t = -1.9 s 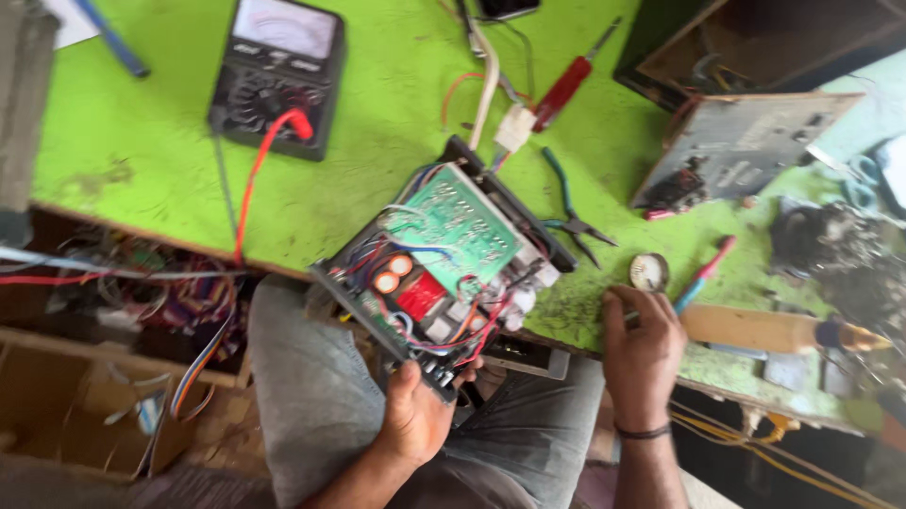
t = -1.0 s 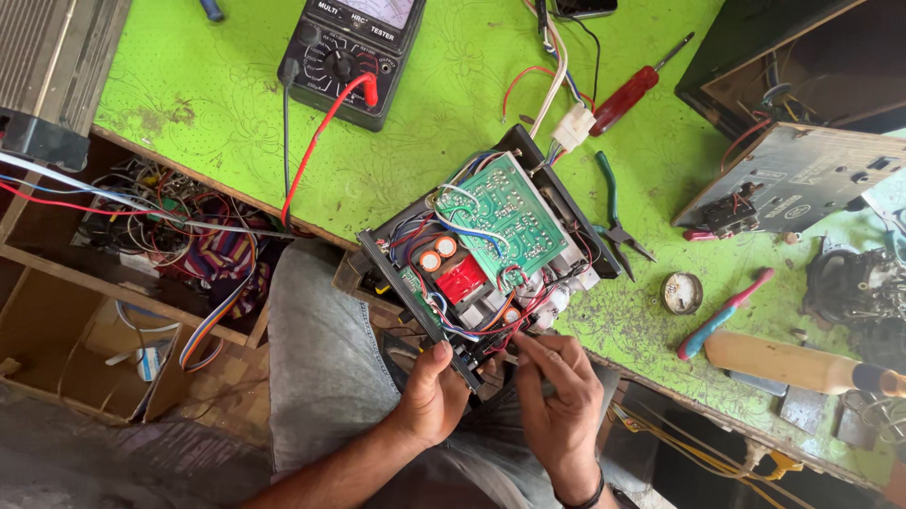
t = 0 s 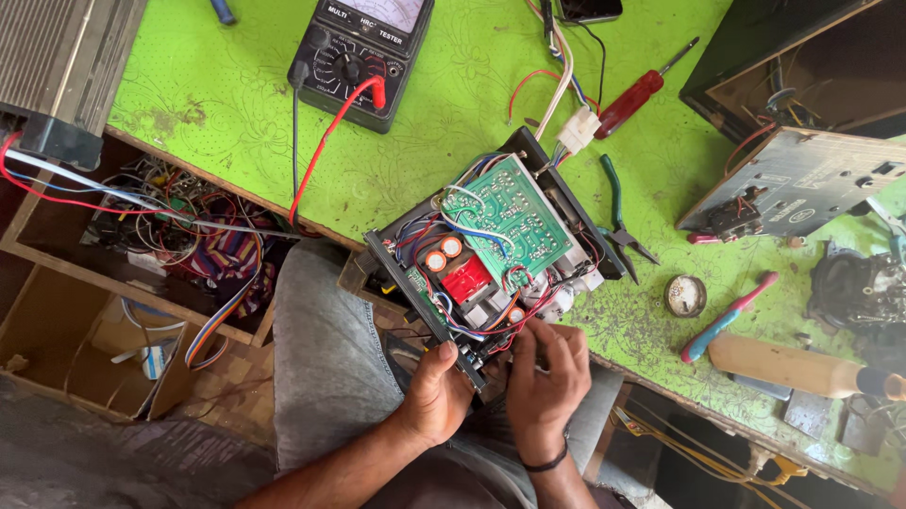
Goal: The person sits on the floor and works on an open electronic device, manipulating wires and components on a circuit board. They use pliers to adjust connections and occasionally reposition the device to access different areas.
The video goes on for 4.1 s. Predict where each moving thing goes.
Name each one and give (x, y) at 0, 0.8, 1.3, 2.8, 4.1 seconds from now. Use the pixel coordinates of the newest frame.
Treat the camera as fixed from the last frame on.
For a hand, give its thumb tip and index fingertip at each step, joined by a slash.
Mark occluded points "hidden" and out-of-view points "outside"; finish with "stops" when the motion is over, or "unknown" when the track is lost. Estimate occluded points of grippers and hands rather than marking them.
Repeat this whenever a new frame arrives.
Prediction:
right hand: (528, 326)/(533, 320) (532, 339)/(533, 326) (570, 336)/(565, 328) (530, 337)/(535, 327) (528, 329)/(529, 327)

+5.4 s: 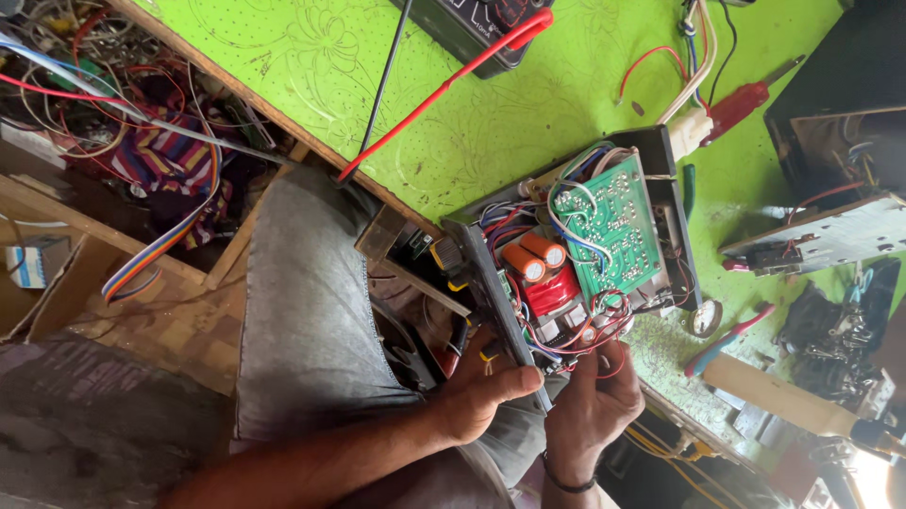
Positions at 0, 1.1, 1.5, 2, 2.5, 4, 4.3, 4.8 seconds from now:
left hand: (528, 377)/(533, 322) (529, 375)/(543, 323) (521, 371)/(540, 334) (525, 377)/(546, 338) stops

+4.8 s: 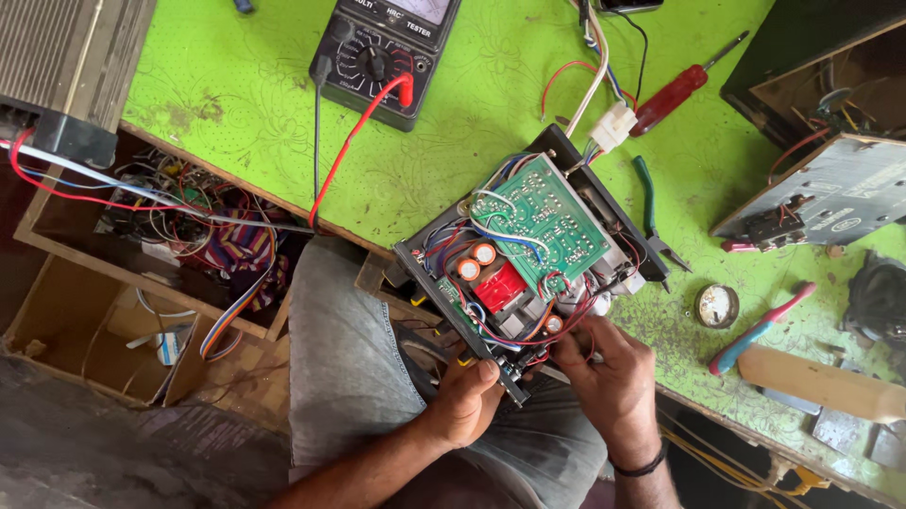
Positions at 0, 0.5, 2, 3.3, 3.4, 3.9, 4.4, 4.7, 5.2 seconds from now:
open amplifier unit with green circuit board: (529, 260) (527, 264) (538, 256) (544, 286) (551, 288) (551, 277) (525, 269) (520, 262) (523, 260)
left hand: (491, 365)/(522, 332) (488, 367)/(521, 328) (451, 313)/(441, 275) (483, 365)/(481, 314) (486, 364)/(483, 312) (503, 359)/(501, 340) (491, 360)/(499, 321) (490, 359)/(486, 304) (492, 358)/(493, 318)
right hand: (560, 339)/(571, 329) (563, 340)/(567, 326) (542, 386)/(558, 349) (687, 338)/(694, 328) (682, 326)/(689, 316) (705, 315)/(710, 318) (511, 315)/(499, 300) (484, 330)/(472, 309) (489, 330)/(470, 315)

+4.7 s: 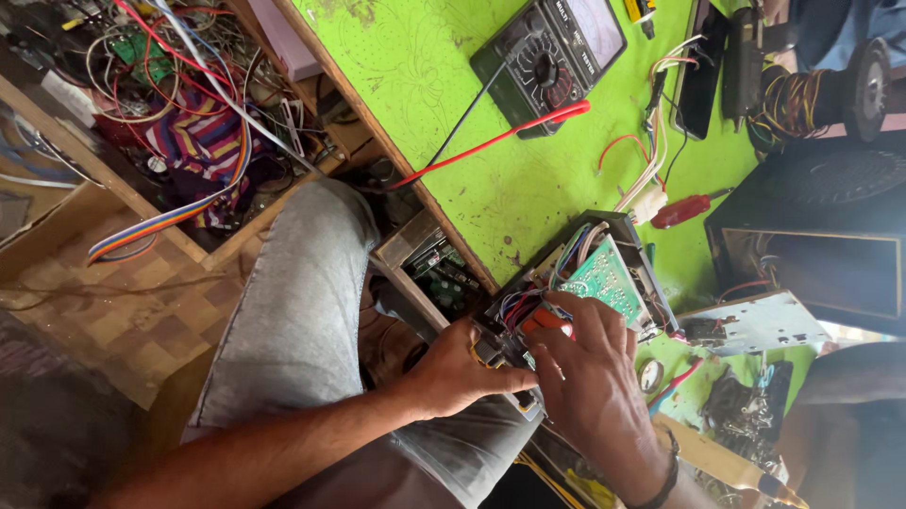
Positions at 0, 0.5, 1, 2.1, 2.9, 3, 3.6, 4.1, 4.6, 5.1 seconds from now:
right hand: (538, 356)/(533, 334) (537, 356)/(519, 336) (531, 352)/(513, 331) (539, 354)/(526, 325) stops

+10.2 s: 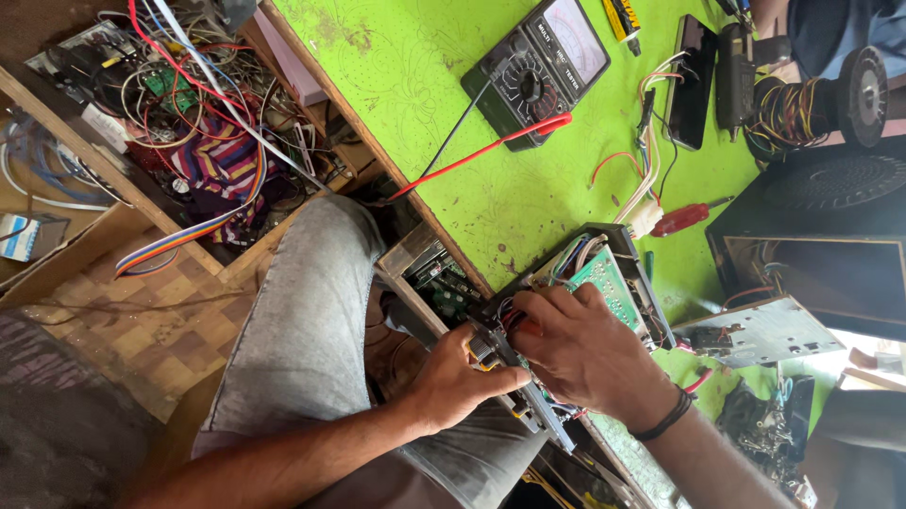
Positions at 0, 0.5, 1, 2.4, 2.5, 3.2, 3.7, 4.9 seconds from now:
open amplifier unit with green circuit board: (571, 315) (571, 318) (543, 300) (637, 322) (637, 322) (629, 341) (731, 395) (706, 302)
green-handled needle-nose pliers: (650, 266) (650, 266) (650, 266) (602, 396) (573, 416) (586, 374) (749, 346) (715, 267)
left hand: (522, 377)/(517, 346) (517, 377)/(514, 347) (476, 323)/(470, 298) (614, 460)/(621, 367) (621, 437)/(612, 397) (635, 329)/(654, 335) (814, 331)/(816, 323) (763, 223)/(729, 241)
right hand: (535, 366)/(529, 345) (533, 366)/(528, 342) (629, 397)/(639, 388) (618, 416)/(601, 400) (576, 422)/(556, 403) (663, 353)/(659, 354) (771, 356)/(762, 371) (796, 288)/(760, 277)

